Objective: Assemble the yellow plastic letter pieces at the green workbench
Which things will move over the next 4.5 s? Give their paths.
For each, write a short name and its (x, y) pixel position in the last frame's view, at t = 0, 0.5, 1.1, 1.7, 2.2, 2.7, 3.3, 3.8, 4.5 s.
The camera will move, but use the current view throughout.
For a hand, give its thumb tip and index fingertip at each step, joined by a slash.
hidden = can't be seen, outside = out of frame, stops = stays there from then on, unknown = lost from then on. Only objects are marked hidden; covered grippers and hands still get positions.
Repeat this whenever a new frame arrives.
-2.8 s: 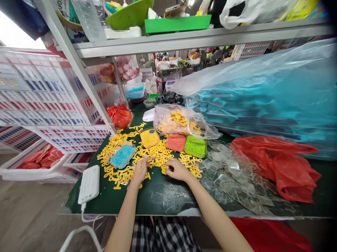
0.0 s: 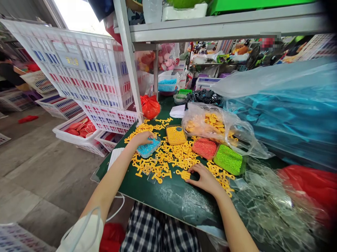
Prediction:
left hand: (152, 142)/(153, 139) (154, 141)/(153, 141) (191, 170)/(187, 172) (189, 170)/(188, 172) (187, 171)/(185, 172) (149, 140)/(147, 143) (175, 140)/(173, 139) (183, 137)/(181, 138) (188, 175)/(188, 176)

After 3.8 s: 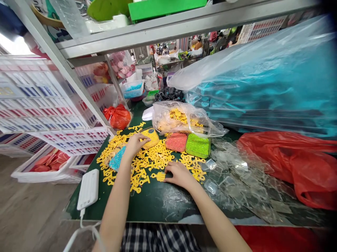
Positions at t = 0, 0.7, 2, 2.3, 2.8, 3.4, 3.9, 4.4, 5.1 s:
left hand: (151, 141)/(150, 142) (164, 175)/(165, 176) (163, 175)/(165, 175) (161, 172)/(164, 170) (165, 175)/(167, 176) (148, 132)/(147, 132) (157, 171)/(158, 167) (154, 172)/(157, 169) (158, 175)/(163, 175)

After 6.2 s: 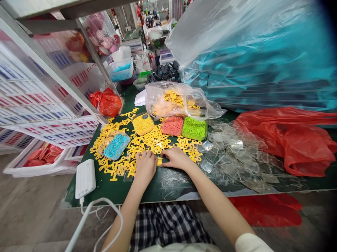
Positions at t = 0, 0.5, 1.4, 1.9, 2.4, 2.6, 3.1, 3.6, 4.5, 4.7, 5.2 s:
left hand: (156, 158)/(156, 160) (144, 132)/(144, 134) (153, 159)/(151, 156) (154, 161)/(156, 158) (162, 138)/(163, 136) (169, 124)/(170, 125) (171, 129)/(170, 129) (158, 147)/(158, 147) (154, 159)/(157, 156) (158, 162)/(161, 158) (153, 147)/(156, 144)
right hand: (160, 166)/(161, 159) (160, 167)/(161, 159) (160, 167)/(161, 159) (160, 167)/(161, 159) (159, 166)/(161, 158) (158, 167)/(160, 158) (157, 163)/(162, 156) (161, 163)/(162, 162) (163, 162)/(161, 162) (163, 160)/(162, 161) (163, 152)/(163, 153)

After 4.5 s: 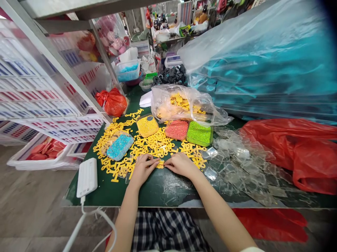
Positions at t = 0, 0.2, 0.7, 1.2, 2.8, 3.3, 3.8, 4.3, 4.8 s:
left hand: (158, 162)/(160, 159) (161, 165)/(164, 162) (157, 150)/(160, 148) (173, 130)/(173, 126) (156, 163)/(155, 165) (156, 161)/(157, 161) stops
right hand: (166, 166)/(164, 166) (166, 164)/(165, 165) (167, 156)/(167, 157) (176, 144)/(172, 144) (198, 140)/(199, 140) (166, 161)/(166, 161) (160, 169)/(159, 170) (159, 169)/(158, 168) (162, 169)/(162, 167)

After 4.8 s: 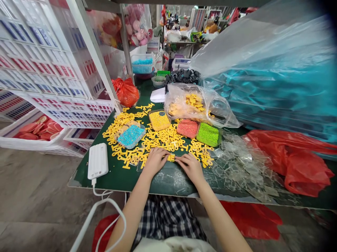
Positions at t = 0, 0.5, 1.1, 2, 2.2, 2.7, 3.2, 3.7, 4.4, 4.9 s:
small clear plastic cover: hidden hidden (208, 151) (180, 155) (176, 157) (174, 158) (175, 159) (172, 156) stops
left hand: (168, 156)/(170, 156) (168, 155)/(170, 155) (169, 152)/(171, 151) (167, 149)/(168, 148) (173, 154)/(174, 152) (178, 165)/(177, 157) (179, 166)/(178, 158) (170, 159)/(170, 151) stops
right hand: (176, 160)/(174, 159) (216, 128)/(215, 130) (203, 151)/(208, 149) (181, 153)/(180, 156) (177, 157)/(175, 157) (176, 159)/(175, 158) (178, 157)/(177, 160) (181, 157)/(174, 152) (175, 158)/(173, 151) (174, 158)/(172, 152)

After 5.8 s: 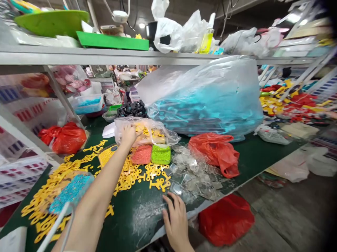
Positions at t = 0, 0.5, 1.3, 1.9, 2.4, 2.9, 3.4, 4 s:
left hand: (142, 132)/(137, 128) (140, 148)/(140, 149) (111, 182)/(112, 178) (101, 187)/(104, 188) (106, 191)/(108, 191) (101, 187)/(104, 182) (110, 165)/(110, 166) (129, 158)/(132, 159)
right hand: (166, 210)/(164, 196) (164, 210)/(163, 199) (165, 209)/(166, 200) (138, 200)/(137, 192) (124, 185)/(127, 178) (131, 180)/(133, 179) (132, 177)/(132, 173) (132, 177)/(132, 173)

